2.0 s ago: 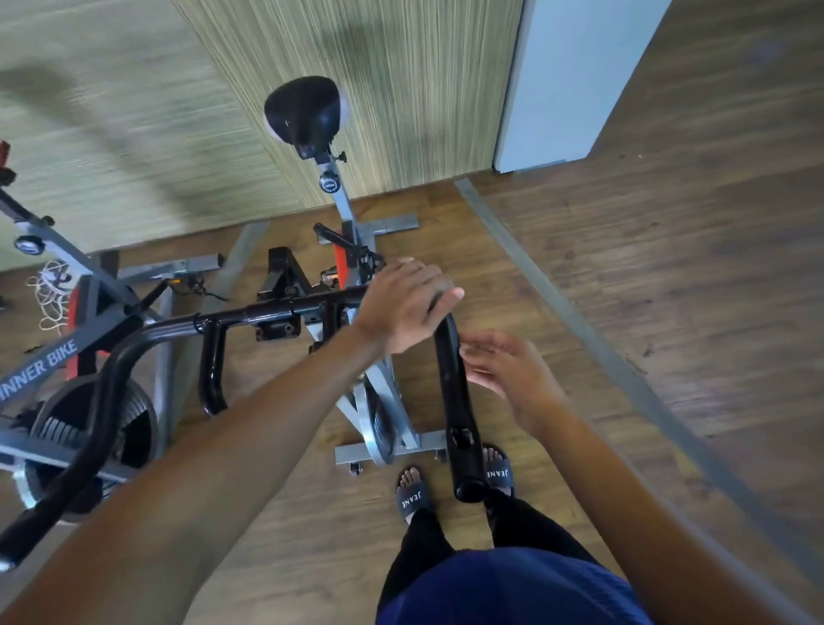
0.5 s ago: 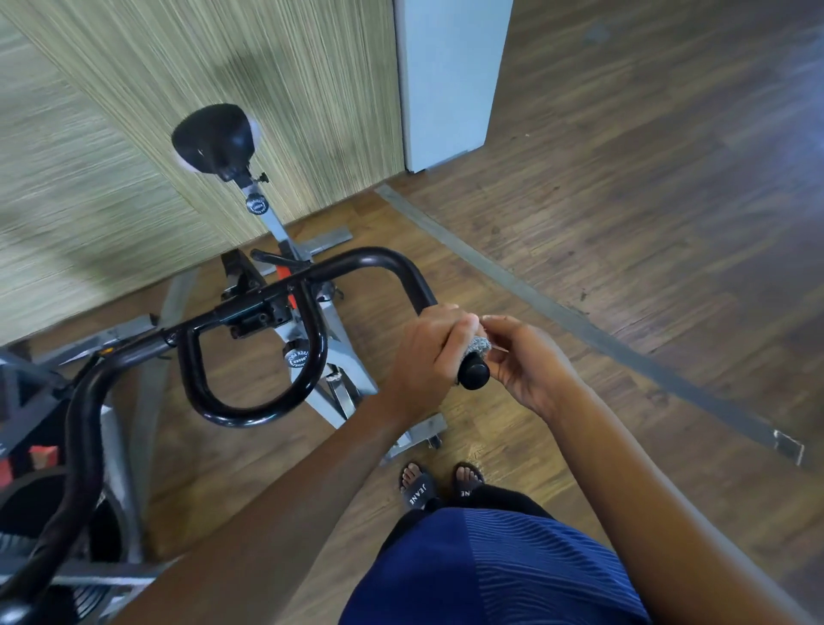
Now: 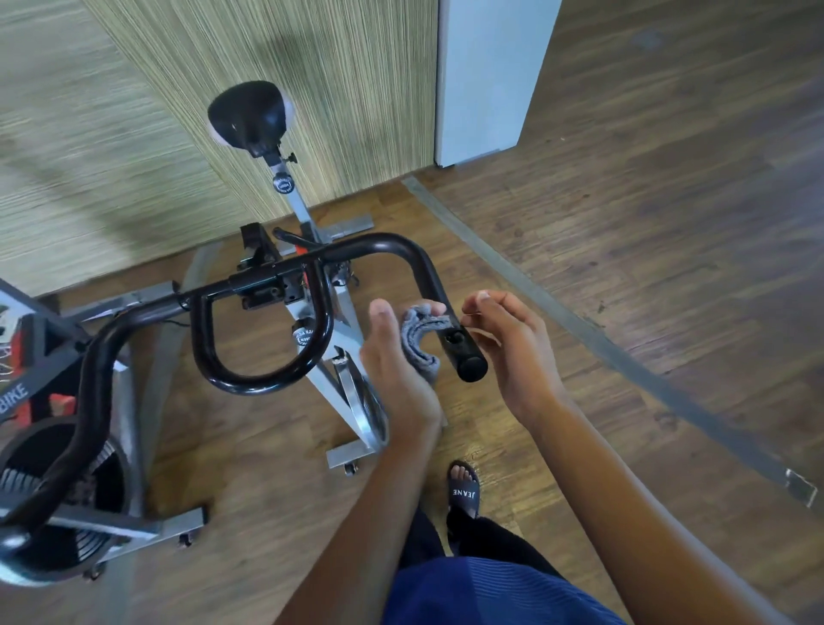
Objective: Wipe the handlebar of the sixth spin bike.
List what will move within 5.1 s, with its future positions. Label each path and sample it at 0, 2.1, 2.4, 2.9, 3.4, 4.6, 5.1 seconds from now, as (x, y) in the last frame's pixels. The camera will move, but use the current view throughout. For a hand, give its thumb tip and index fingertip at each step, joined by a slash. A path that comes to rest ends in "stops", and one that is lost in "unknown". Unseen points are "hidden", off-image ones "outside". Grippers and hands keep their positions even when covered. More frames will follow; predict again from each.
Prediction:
grey cleaning cloth: (417, 338) (440, 344) (449, 326) (383, 242) (357, 236) (434, 351) (428, 336)
left hand: (385, 306)/(442, 315) (430, 354)/(447, 322) (435, 338)/(450, 309) (395, 259)/(388, 231) (374, 249)/(366, 222) (419, 361)/(451, 342) unknown
right hand: (480, 301)/(469, 306) (472, 336)/(449, 305) (482, 336)/(444, 313) (476, 340)/(436, 356) (474, 341)/(435, 358) (479, 343)/(437, 339) unknown

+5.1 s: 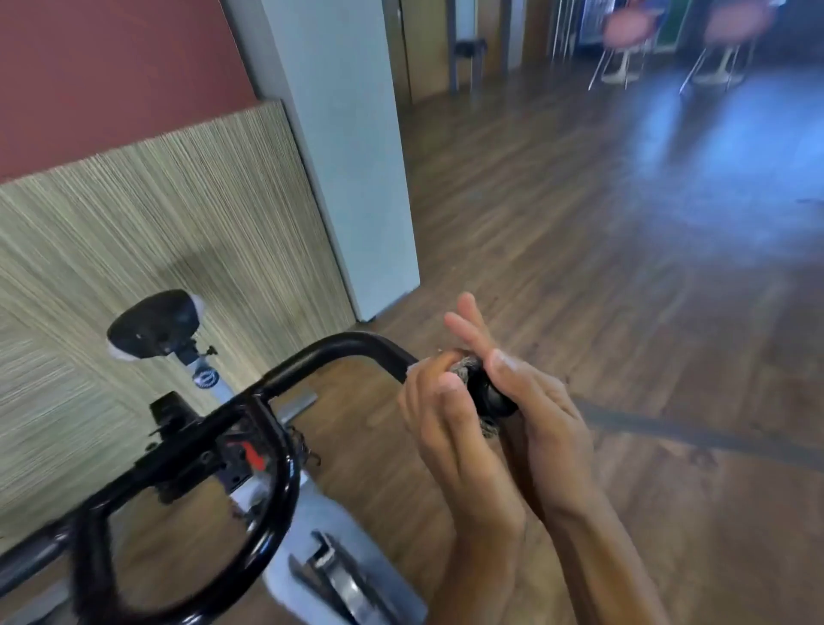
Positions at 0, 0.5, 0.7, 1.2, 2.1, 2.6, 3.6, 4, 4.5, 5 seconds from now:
grey cleaning cloth: (426, 398) (413, 387) (370, 373) (416, 257) (486, 384) (429, 367) (219, 382) (301, 335) (382, 343) (368, 241)

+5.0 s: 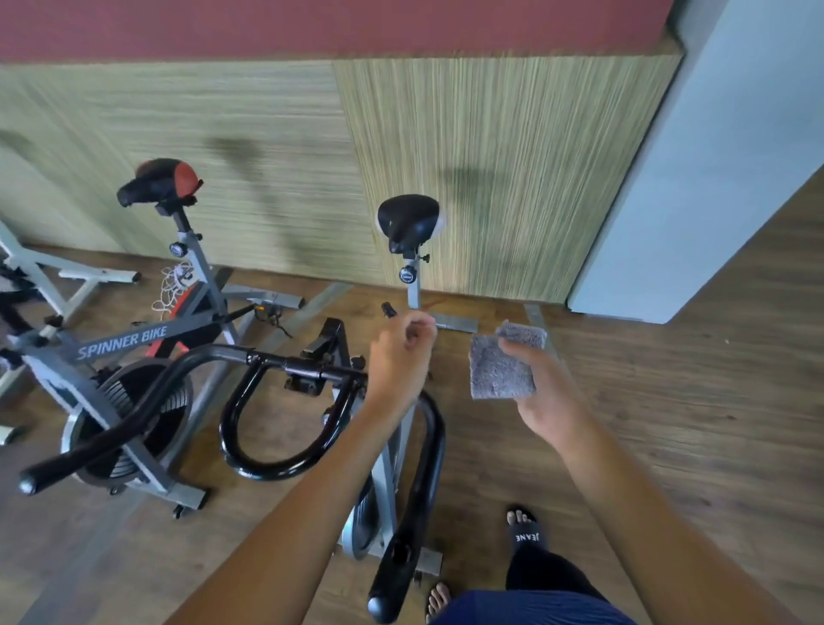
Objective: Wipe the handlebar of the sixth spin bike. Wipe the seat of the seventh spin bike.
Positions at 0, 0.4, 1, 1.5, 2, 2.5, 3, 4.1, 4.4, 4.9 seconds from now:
grey cleaning cloth: (502, 365) (582, 260) (595, 188) (535, 133) (520, 149) (519, 148) (507, 130) (532, 89) (513, 86) (541, 58)
left hand: (433, 324)/(437, 325) (570, 255)/(567, 251) (567, 173)/(581, 155) (494, 135)/(495, 124) (508, 142)/(521, 146) (513, 136)/(512, 139) (497, 107)/(507, 119) (496, 89)/(499, 85) (478, 81)/(480, 77) (510, 57)/(514, 59)
right hand: (495, 350)/(495, 341) (593, 234)/(568, 241) (614, 153)/(576, 170) (549, 103)/(528, 123) (532, 132)/(533, 131) (538, 142)/(538, 122) (506, 132)/(504, 113) (543, 60)/(546, 58) (538, 67)/(537, 65) (564, 31)/(549, 38)

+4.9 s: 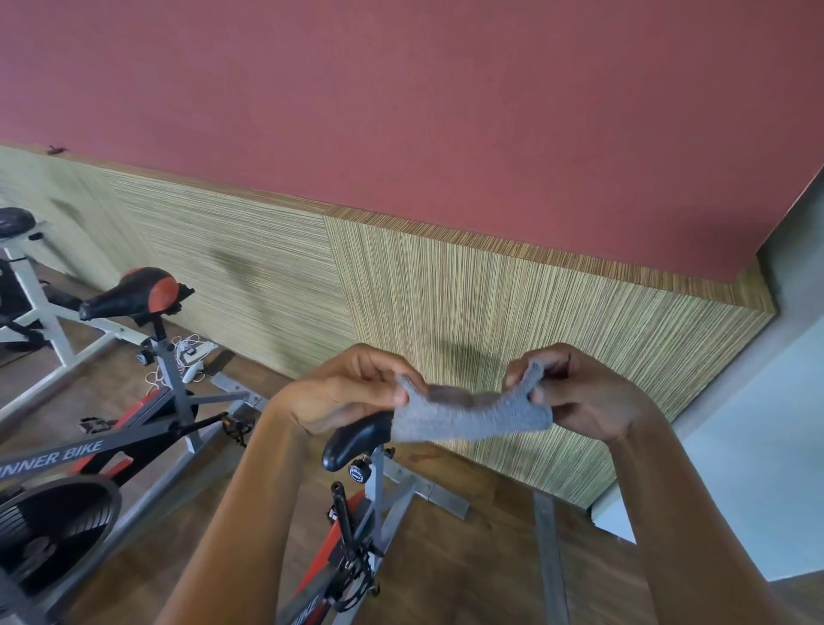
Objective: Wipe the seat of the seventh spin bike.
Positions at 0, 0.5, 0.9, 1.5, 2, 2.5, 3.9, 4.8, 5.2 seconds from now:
grey cleaning cloth: (471, 412) (450, 410) (452, 399) (459, 332) (451, 324) (447, 355) (378, 459) (376, 423) (366, 429)
left hand: (420, 393)/(433, 387) (439, 374)/(445, 356) (447, 369)/(448, 338) (448, 327)/(447, 310) (463, 364)/(468, 357) (444, 349)/(468, 366) (345, 431)/(343, 442) (330, 443)/(334, 455) (331, 443)/(336, 451)
right hand: (513, 388)/(492, 378) (460, 389)/(452, 365) (465, 378)/(447, 345) (456, 285)/(464, 278) (442, 276)/(447, 245) (437, 324)/(426, 296) (383, 430)/(372, 444) (367, 413)/(392, 434) (360, 418)/(389, 435)

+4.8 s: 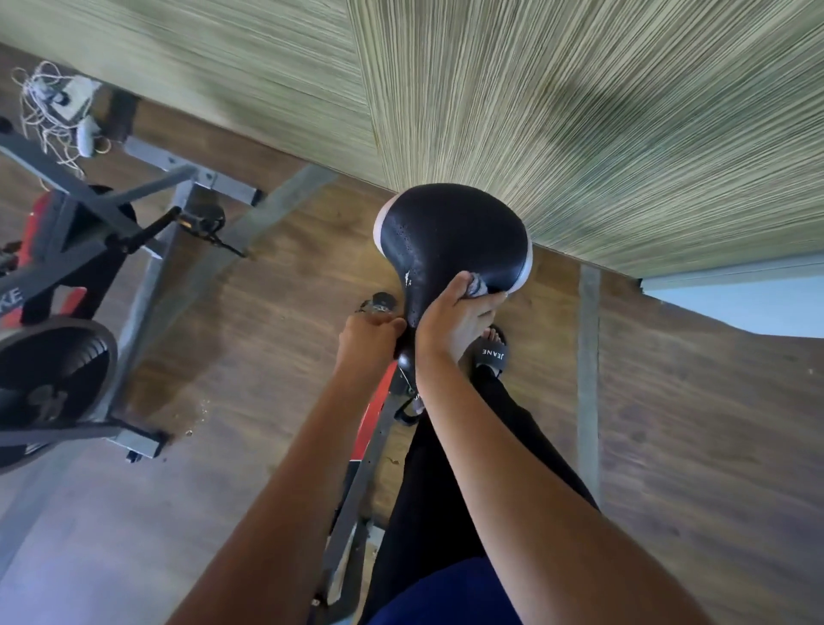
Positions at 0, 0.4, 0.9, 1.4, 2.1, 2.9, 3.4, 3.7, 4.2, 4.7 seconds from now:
grey cleaning cloth: (474, 286) (458, 299) (528, 202) (509, 214) (513, 209) (423, 308) (474, 166) (461, 194) (415, 300) (459, 297)
left hand: (404, 331)/(408, 337) (405, 330)/(412, 334) (405, 323)/(408, 327) (400, 323)/(411, 333) (404, 319)/(412, 334) (381, 314)/(411, 319) (381, 312)/(405, 321) (379, 310)/(405, 321) (371, 298)/(391, 285) (457, 301)/(440, 261)
right hand: (461, 276)/(498, 297) (448, 286)/(495, 302) (521, 198)/(550, 192) (505, 208)/(522, 199) (528, 195)/(505, 216) (418, 321)/(445, 280) (474, 174)/(480, 190) (447, 206)/(479, 181) (396, 324)/(419, 284) (490, 210)/(508, 180)

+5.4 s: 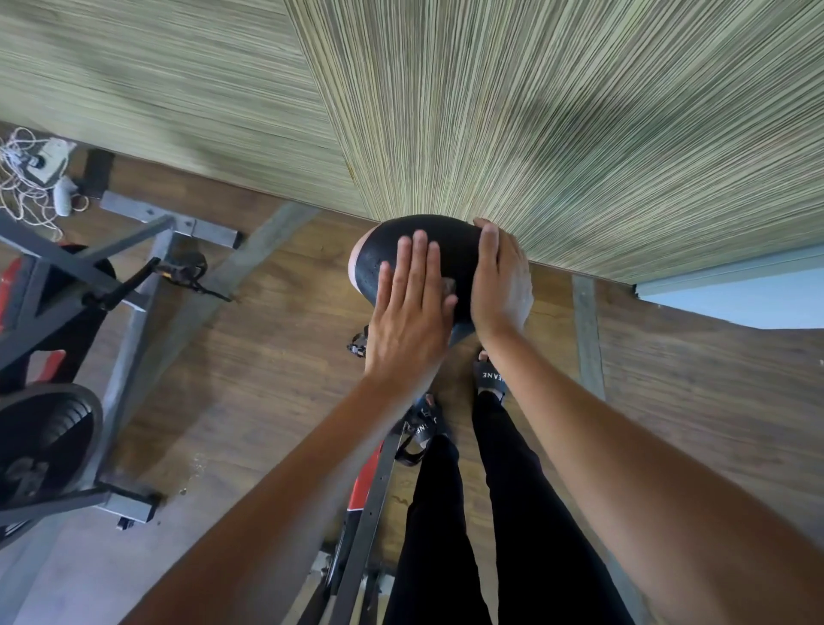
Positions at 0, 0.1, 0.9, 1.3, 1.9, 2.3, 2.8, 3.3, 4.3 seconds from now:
grey cleaning cloth: (445, 286) (448, 243) (441, 211) (422, 298) (414, 300) (409, 220) (404, 224) (412, 369) (382, 216)
left hand: (444, 286)/(424, 243) (444, 247)/(425, 208) (442, 220)/(428, 211) (434, 321)/(414, 276) (419, 313)/(390, 276) (389, 205)/(396, 226) (406, 244)/(392, 221) (415, 386)/(395, 346) (377, 195)/(385, 229)
right hand: (494, 228)/(477, 218) (489, 229)/(476, 220) (477, 233)/(478, 227) (476, 231)/(475, 226) stops

